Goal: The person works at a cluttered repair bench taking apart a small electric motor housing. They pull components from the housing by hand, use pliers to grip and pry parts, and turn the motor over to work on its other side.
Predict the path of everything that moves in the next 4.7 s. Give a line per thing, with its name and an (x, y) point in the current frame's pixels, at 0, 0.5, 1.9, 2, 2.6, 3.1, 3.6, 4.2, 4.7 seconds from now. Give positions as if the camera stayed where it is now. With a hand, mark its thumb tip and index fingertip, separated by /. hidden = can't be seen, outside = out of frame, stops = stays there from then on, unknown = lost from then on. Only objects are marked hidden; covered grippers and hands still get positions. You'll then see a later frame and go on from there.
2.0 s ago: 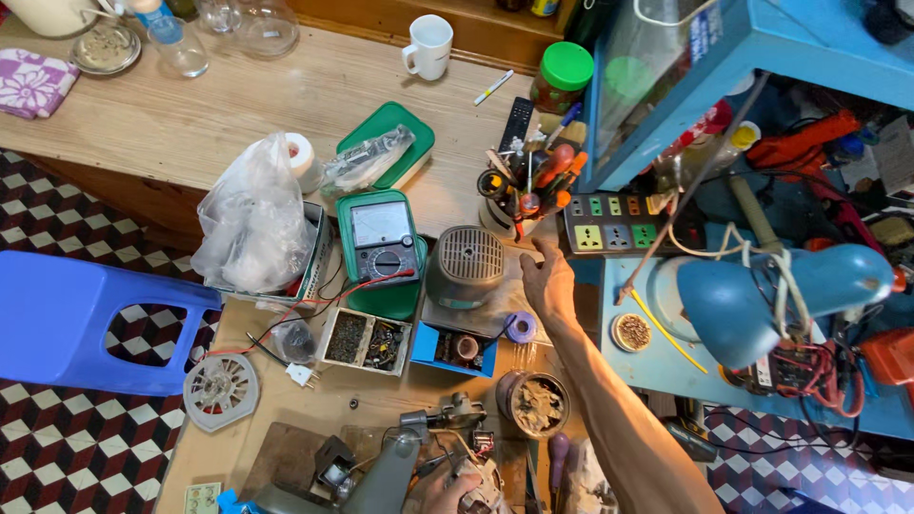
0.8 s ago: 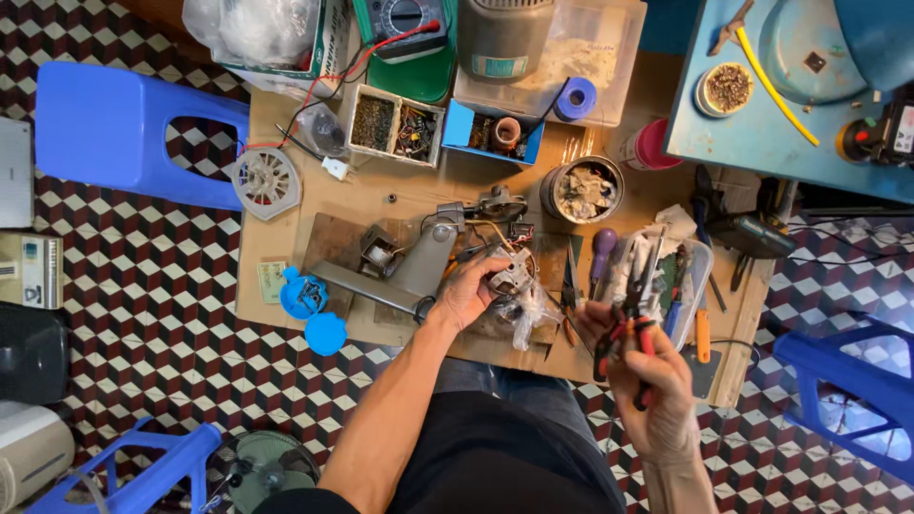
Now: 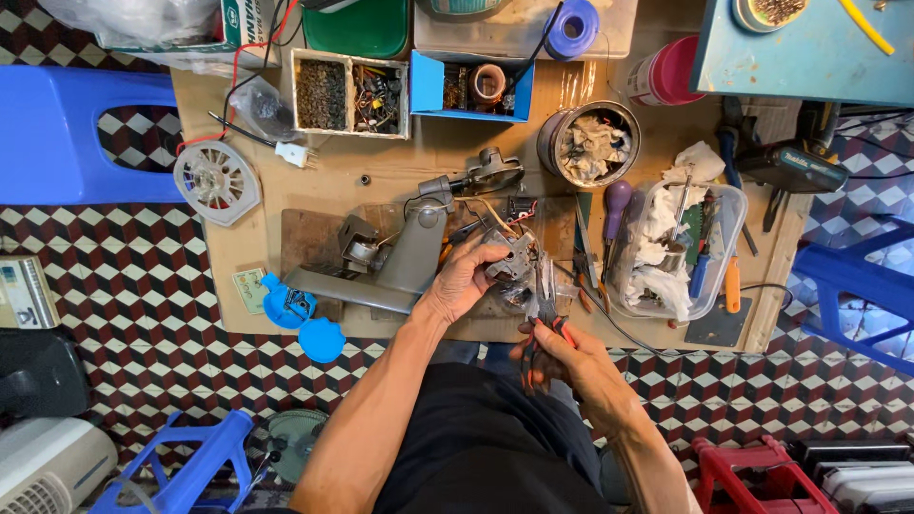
red-handled needle-nose pliers: (547, 320) (548, 310) (566, 284) (565, 283) (561, 288) (584, 299) (576, 294) (578, 292) (580, 285)
left hand: (499, 251)/(508, 238) (500, 254)/(510, 239) (515, 258)/(521, 244) (515, 258)/(521, 243) (516, 258)/(522, 243) (509, 252)/(520, 240) stops
right hand: (544, 330)/(528, 344) (544, 311)/(527, 329) (565, 293)/(565, 319) (565, 294)/(565, 318) (558, 300)/(559, 324) (580, 314)/(584, 320) (572, 309)/(573, 306) (577, 312)/(574, 308) (578, 307)/(572, 301)

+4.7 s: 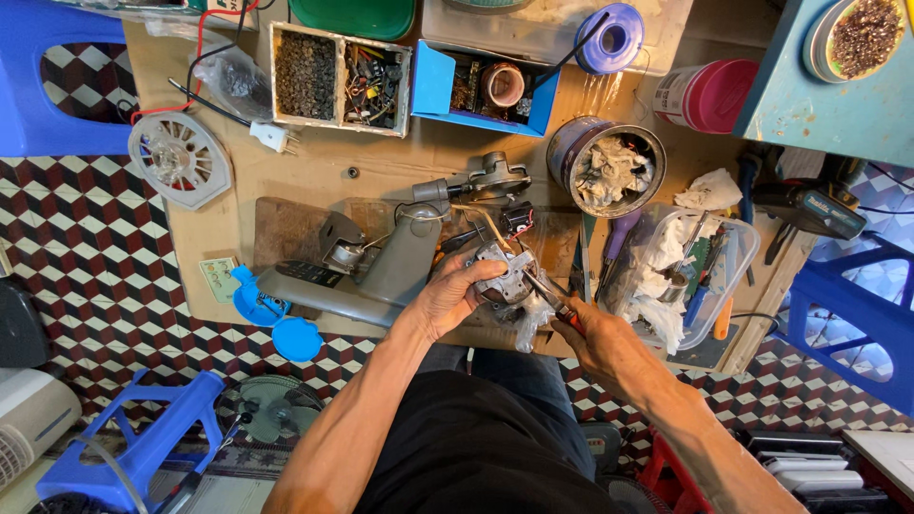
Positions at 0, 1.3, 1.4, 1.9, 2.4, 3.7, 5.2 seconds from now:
red-handled needle-nose pliers: (561, 310) (560, 306) (559, 306) (558, 309) (561, 316) (521, 351) (522, 349)
left hand: (498, 266)/(507, 252) (481, 237)/(503, 242) (483, 236)/(504, 243) (489, 250)/(505, 250) (487, 265)/(501, 254) (493, 271)/(501, 267) (498, 276)/(504, 270)
right hand: (557, 329)/(551, 319) (558, 320)/(568, 312) (556, 321)/(566, 312) (554, 322)/(559, 307) (551, 330)/(555, 321) (510, 358)/(510, 371) (509, 353)/(511, 366)

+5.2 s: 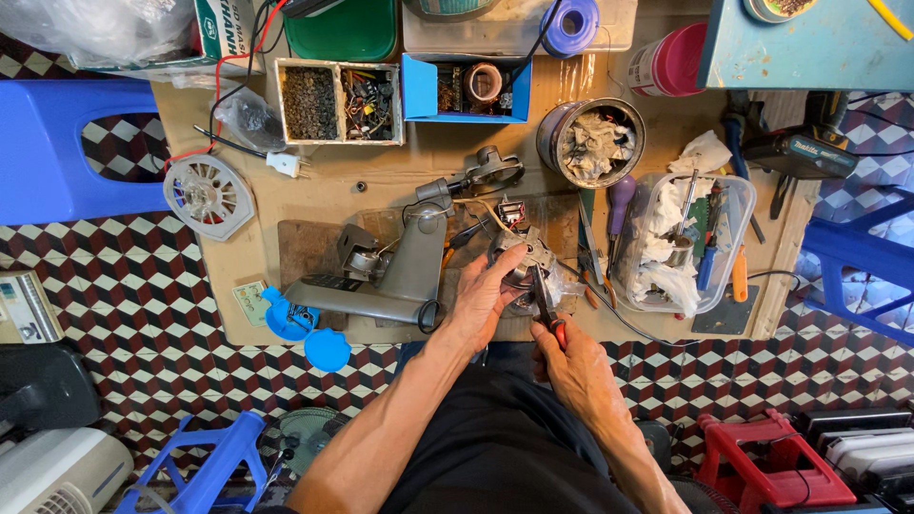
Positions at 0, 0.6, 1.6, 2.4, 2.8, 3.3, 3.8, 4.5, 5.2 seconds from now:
red-handled needle-nose pliers: (551, 323) (556, 323) (571, 315) (566, 311) (565, 313) (568, 313) (568, 315) (567, 316) (578, 325)
right hand: (538, 327)/(543, 342) (538, 324)/(547, 345) (553, 324)/(573, 356) (550, 321)/(558, 340) (551, 323)/(561, 340) (555, 326)/(564, 339) (553, 324)/(561, 341) (548, 322)/(562, 347) (572, 331)/(579, 349)

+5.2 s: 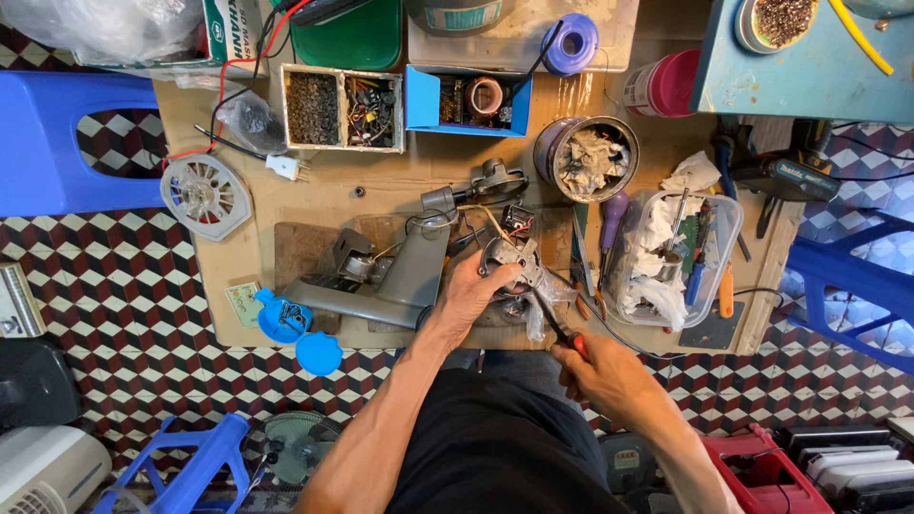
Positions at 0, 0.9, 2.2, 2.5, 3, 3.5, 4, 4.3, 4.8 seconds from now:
red-handled needle-nose pliers: (564, 337) (541, 248) (594, 225) (584, 217) (589, 202) (590, 199) (589, 195) stops
metal motor housing: (511, 264) (491, 270) (505, 217) (507, 208) (511, 200) (512, 197) stops
left hand: (518, 269)/(521, 261) (487, 271)/(502, 261) (495, 217)/(501, 203) (495, 208)/(502, 195) (504, 199)/(508, 192) stops
right hand: (558, 343)/(565, 361) (517, 261)/(523, 261) (585, 243)/(584, 251) (585, 232)/(584, 217) (595, 216)/(594, 203) (593, 215)/(590, 208) (596, 212)/(587, 198) (596, 211)/(582, 193) (597, 211)/(587, 200)

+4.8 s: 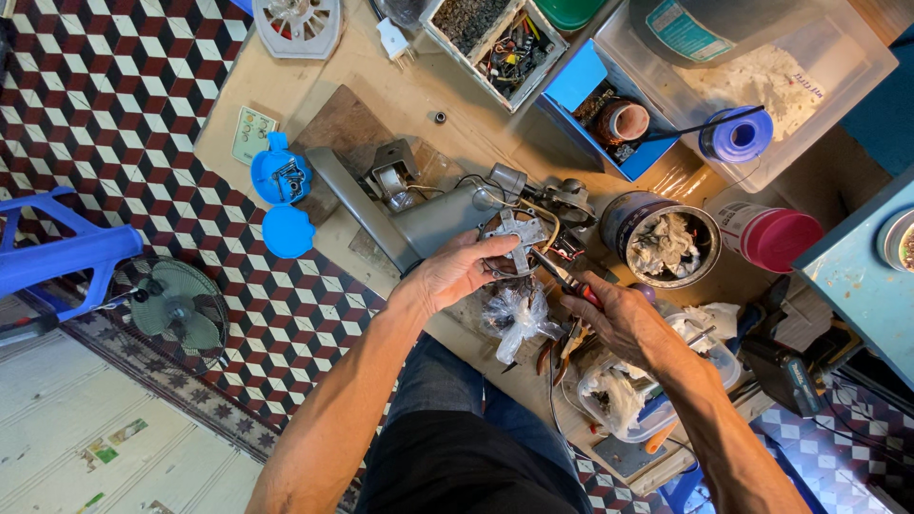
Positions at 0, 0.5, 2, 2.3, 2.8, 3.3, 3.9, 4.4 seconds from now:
red-handled needle-nose pliers: (576, 286) (578, 288) (582, 291) (582, 286) (586, 282) (572, 302) (573, 329) (569, 303)
left hand: (508, 242)/(510, 230) (519, 243)/(523, 228) (524, 241)/(523, 233) (528, 241)/(496, 225) (532, 243)/(531, 228) (525, 241)/(523, 229) (511, 256)/(515, 243) (514, 261)/(513, 246)
right hand: (570, 306)/(568, 291) (575, 308)/(584, 278) (575, 307)/(588, 295) (571, 303)/(586, 291) (580, 298)/(599, 294) (559, 307)/(559, 325) (561, 338)/(566, 348) (560, 318)/(574, 301)

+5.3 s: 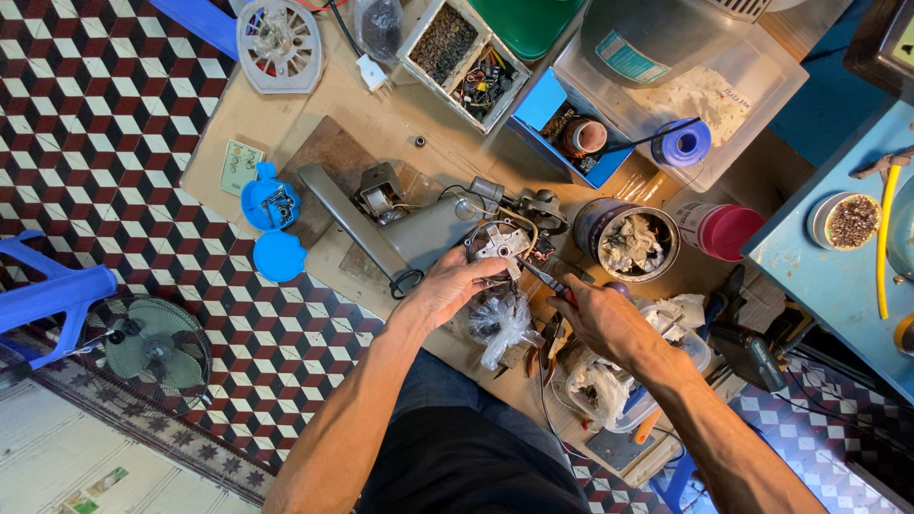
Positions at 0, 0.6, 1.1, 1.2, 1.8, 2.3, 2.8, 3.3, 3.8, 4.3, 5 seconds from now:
red-handled needle-nose pliers: (561, 288) (559, 313) (547, 307) (546, 310) (544, 321) (541, 333) stops
metal motor housing: (498, 250) (496, 249) (480, 256) (477, 256) (468, 267) (444, 269) (448, 267) (458, 252) (469, 254) (446, 273) (440, 270)
motor rotor with steel shaft: hidden (614, 390) (614, 390) (614, 390) (614, 390) (614, 390) (614, 390) (614, 390) (600, 379) (589, 370) (634, 437)
left hand: (501, 264)/(501, 250) (498, 268)/(500, 247) (473, 275)/(476, 259) (472, 277)/(477, 260) (476, 303)/(478, 274) (449, 301)/(456, 277) (442, 247)/(451, 248) (440, 261)/(463, 215) (449, 257)/(472, 219) (433, 278)/(444, 241) (430, 272)/(446, 242)
right hand: (557, 302)/(570, 303) (553, 324)/(570, 325) (542, 329)/(558, 302) (545, 326)/(561, 304) (488, 280)/(499, 268) (469, 269)/(478, 267) (442, 293)/(469, 261) (486, 271)/(496, 242) (575, 332)/(586, 319) (564, 356)/(591, 365) (603, 406)/(629, 407)

